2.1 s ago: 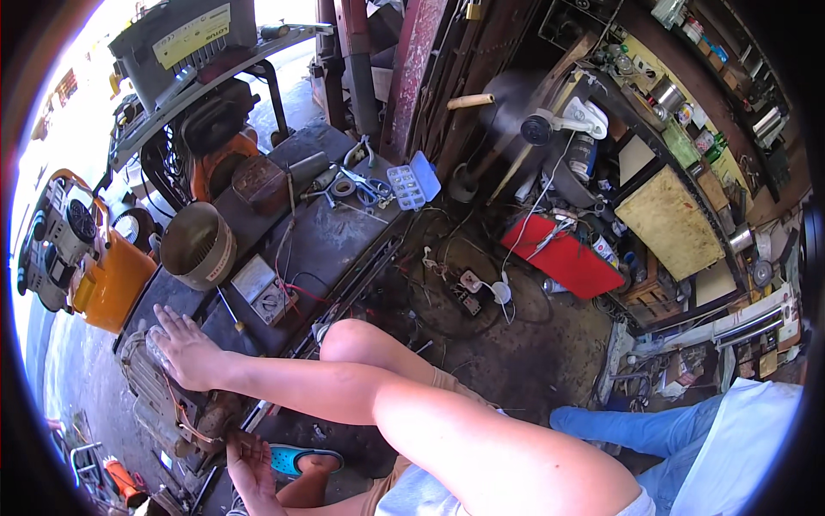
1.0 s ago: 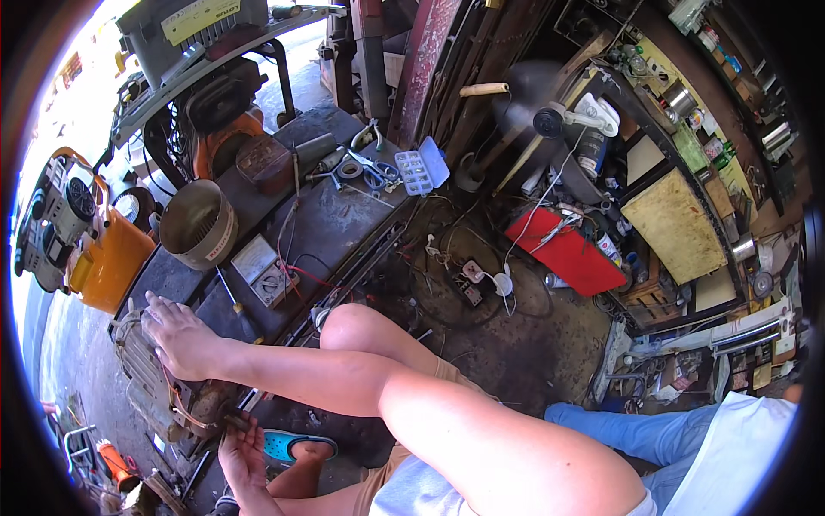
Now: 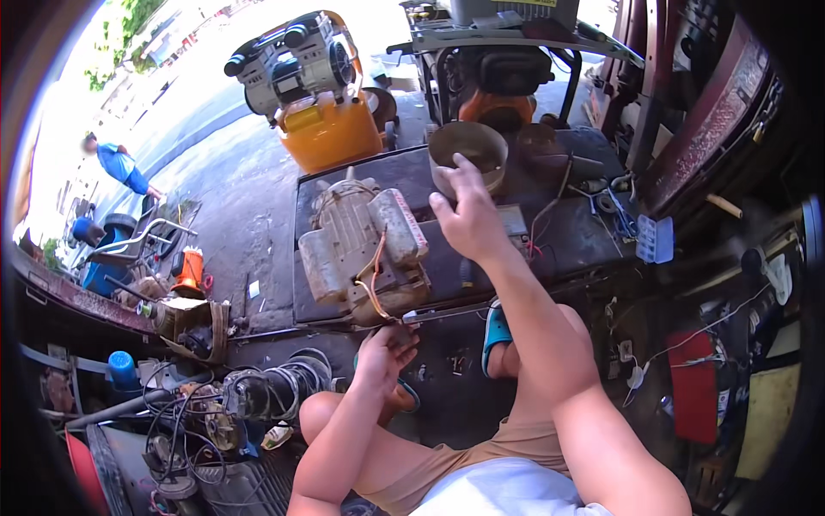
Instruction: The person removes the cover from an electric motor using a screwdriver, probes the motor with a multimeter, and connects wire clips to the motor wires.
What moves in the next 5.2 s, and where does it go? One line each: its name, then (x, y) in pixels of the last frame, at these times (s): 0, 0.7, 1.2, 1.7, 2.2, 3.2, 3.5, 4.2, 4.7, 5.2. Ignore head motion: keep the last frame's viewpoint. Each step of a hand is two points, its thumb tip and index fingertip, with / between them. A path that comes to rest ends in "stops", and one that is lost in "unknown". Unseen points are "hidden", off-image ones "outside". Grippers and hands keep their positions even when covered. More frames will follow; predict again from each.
left hand: (392, 324)/(402, 324) (390, 330)/(384, 327) (389, 314)/(378, 302) (370, 271)/(362, 267) (379, 272)/(376, 263) (384, 279)/(380, 271) (386, 281)/(383, 274) (393, 260)/(391, 252) (399, 265)/(396, 261) (399, 268)/(395, 263)
right hand: (436, 197)/(444, 170) (400, 235)/(404, 209) (381, 244)/(383, 228) (388, 253)/(387, 240) (401, 272)/(389, 249) (400, 274)/(399, 260) (397, 271)/(405, 282) (413, 257)/(404, 241) (416, 251)/(420, 264) (417, 271)/(412, 242)

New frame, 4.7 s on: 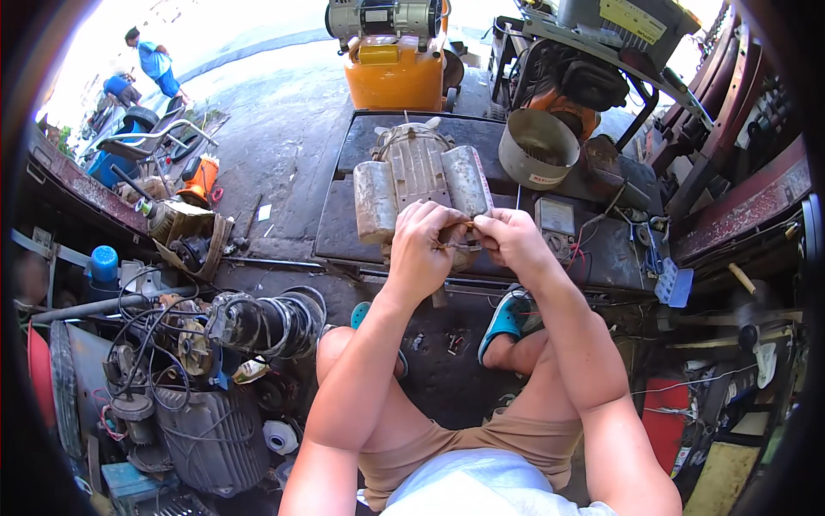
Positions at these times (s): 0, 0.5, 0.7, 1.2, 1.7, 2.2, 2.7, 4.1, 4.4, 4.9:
left hand: (461, 226)/(459, 220) (460, 228)/(458, 221) (461, 229)/(457, 222) (460, 232)/(457, 223) (458, 231)/(456, 223) (464, 238)/(453, 200) (469, 255)/(455, 187) (449, 266)/(451, 191) (445, 268)/(451, 191) (445, 267)/(458, 191)
right hand: (480, 216)/(479, 231) (482, 237)/(486, 205) (479, 231)/(485, 219) (482, 216)/(477, 233) (478, 232)/(484, 221) (491, 200)/(481, 215) (582, 160)/(568, 157) (535, 366)/(534, 368) (533, 363)/(535, 364) (548, 349)/(553, 347)

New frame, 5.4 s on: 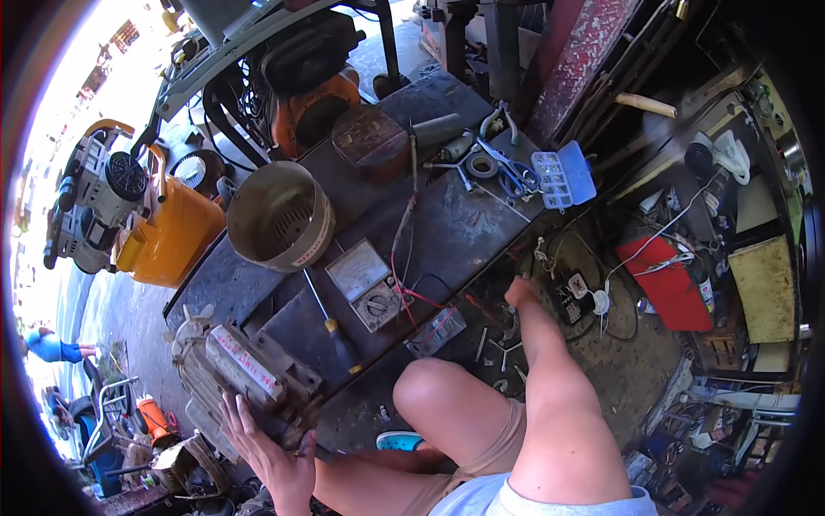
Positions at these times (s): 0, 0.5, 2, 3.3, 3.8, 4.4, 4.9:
red-handled wire clip: hidden hidden (762, 342) (525, 481) outside outside (486, 477)
black switch box with power cable: (571, 301) (571, 301) (571, 301) (557, 302) (555, 307) (555, 307) (554, 323)
left hand: (314, 434)/(237, 400) (305, 436)/(234, 403) (339, 462)/(274, 449) (509, 506)/(524, 465) outside/(461, 496) outside/(457, 498) (486, 496)/(492, 445)
right hand: (510, 291)/(516, 281) (496, 270)/(499, 254) (772, 355)/(783, 351) (566, 315)/(573, 312) (523, 342)/(531, 333) (516, 342)/(521, 332) (515, 379)/(516, 371)

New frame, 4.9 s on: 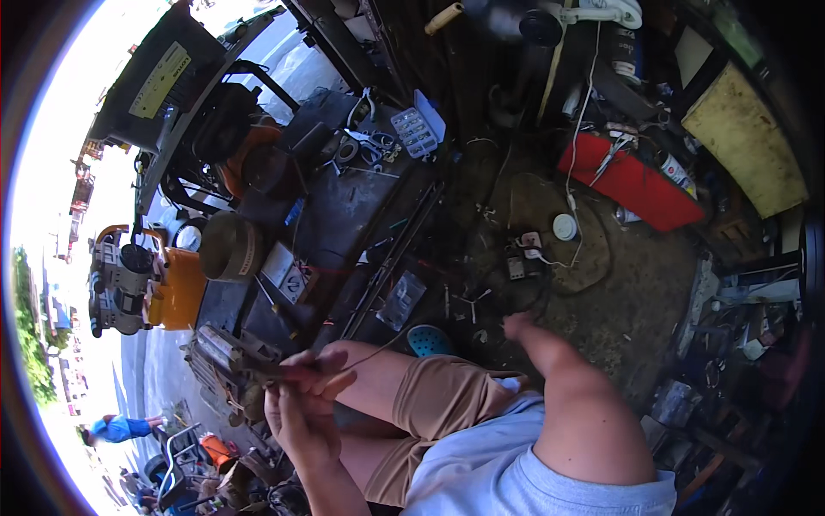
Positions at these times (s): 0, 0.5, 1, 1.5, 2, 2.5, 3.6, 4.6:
red-handled wire clip: (286, 373) hidden hidden hidden hidden hidden (611, 231) (618, 244)
black switch box with power cable: (522, 261) (515, 276) (507, 291) (498, 308) (577, 324) (602, 334) (543, 310) (549, 303)
left hand: (281, 386)/(297, 351) (485, 318)/(489, 283) (495, 288)/(478, 302) (471, 302)/(462, 286) (449, 244)/(487, 247) (544, 308)/(544, 315) (443, 273)/(420, 287) (410, 276)/(405, 287)
right hand: (507, 328)/(509, 319) (500, 298)/(501, 306) (541, 295)/(541, 309) (644, 178)/(637, 176) (507, 313)/(526, 271) (619, 229)/(582, 206) (603, 240)/(598, 240) (621, 236)/(619, 239)

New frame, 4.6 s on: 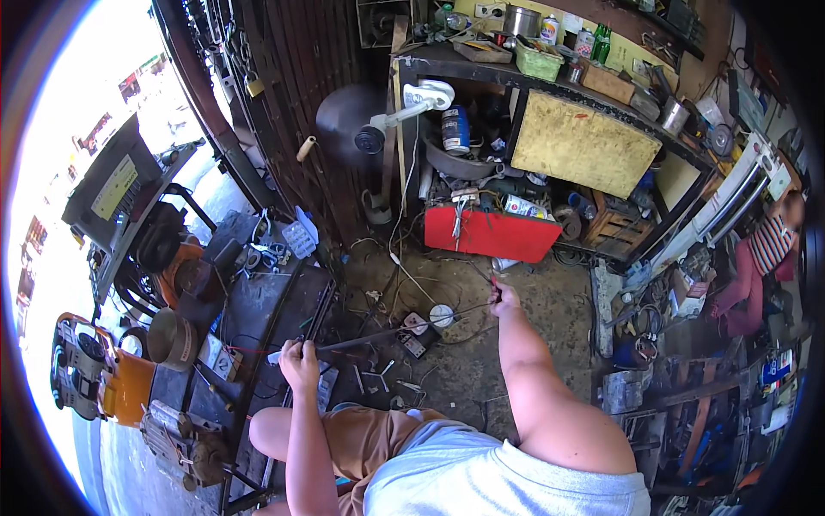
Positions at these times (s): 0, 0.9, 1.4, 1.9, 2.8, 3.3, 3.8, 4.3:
red-handled wire clip: (495, 286) (474, 219) (190, 317) (154, 457) (189, 438) (192, 439) (187, 450) (201, 432)
black-handled wire clip: hidden (491, 227) (205, 314) (163, 404) (194, 422) (194, 423) (176, 427) hidden
left hand: (308, 344)/(307, 355) (338, 347)/(320, 334) (184, 351)/(202, 332) (135, 458)/(148, 450) (186, 437)/(184, 434) (187, 438)/(184, 434) (170, 440)/(175, 435) (173, 444)/(172, 430)
right hand: (495, 279)/(494, 282) (478, 226)/(485, 214) (201, 316)/(190, 303) (158, 416)/(156, 405) (206, 426)/(194, 413) (203, 425)/(184, 417) (184, 419)/(162, 400) (196, 452)/(177, 430)

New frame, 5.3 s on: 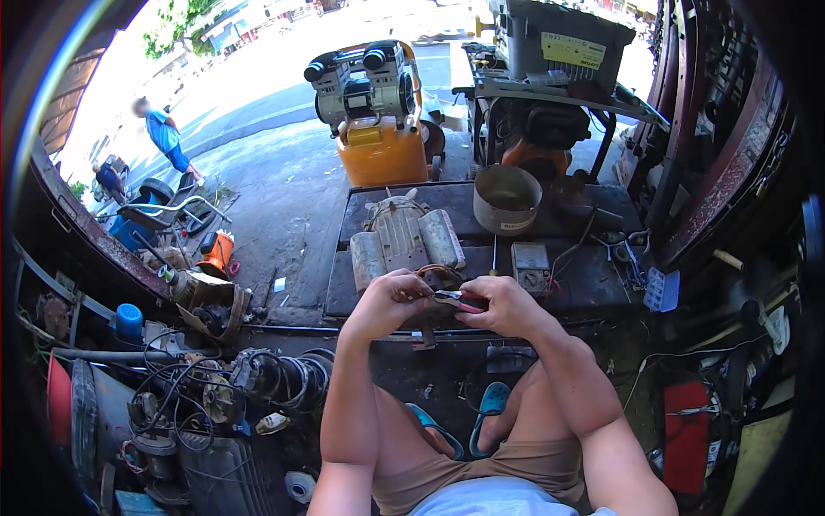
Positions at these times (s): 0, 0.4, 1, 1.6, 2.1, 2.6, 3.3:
grey electric motor with two capacitors: (404, 248) (404, 248) (404, 248) (411, 249) (406, 247) (404, 257) (407, 266)
red-handled wire clip: (462, 302) (461, 299) (451, 292) (452, 283) (443, 296) (439, 315) (437, 325)
black-handled wire clip: hidden hidden (473, 291) (471, 258) (448, 263) (452, 276) (453, 296)
left hand: (426, 304)/(429, 293) (426, 301)/(427, 291) (418, 296)/(419, 288) (383, 236)/(358, 229) (379, 241)/(360, 234) (378, 249)/(357, 242) (383, 266)/(371, 243)
right hand: (463, 319)/(465, 293) (458, 312)/(465, 285) (483, 300)/(488, 301) (485, 253)/(488, 258) (447, 253)/(449, 227) (442, 268)/(449, 237) (444, 282)/(446, 277)

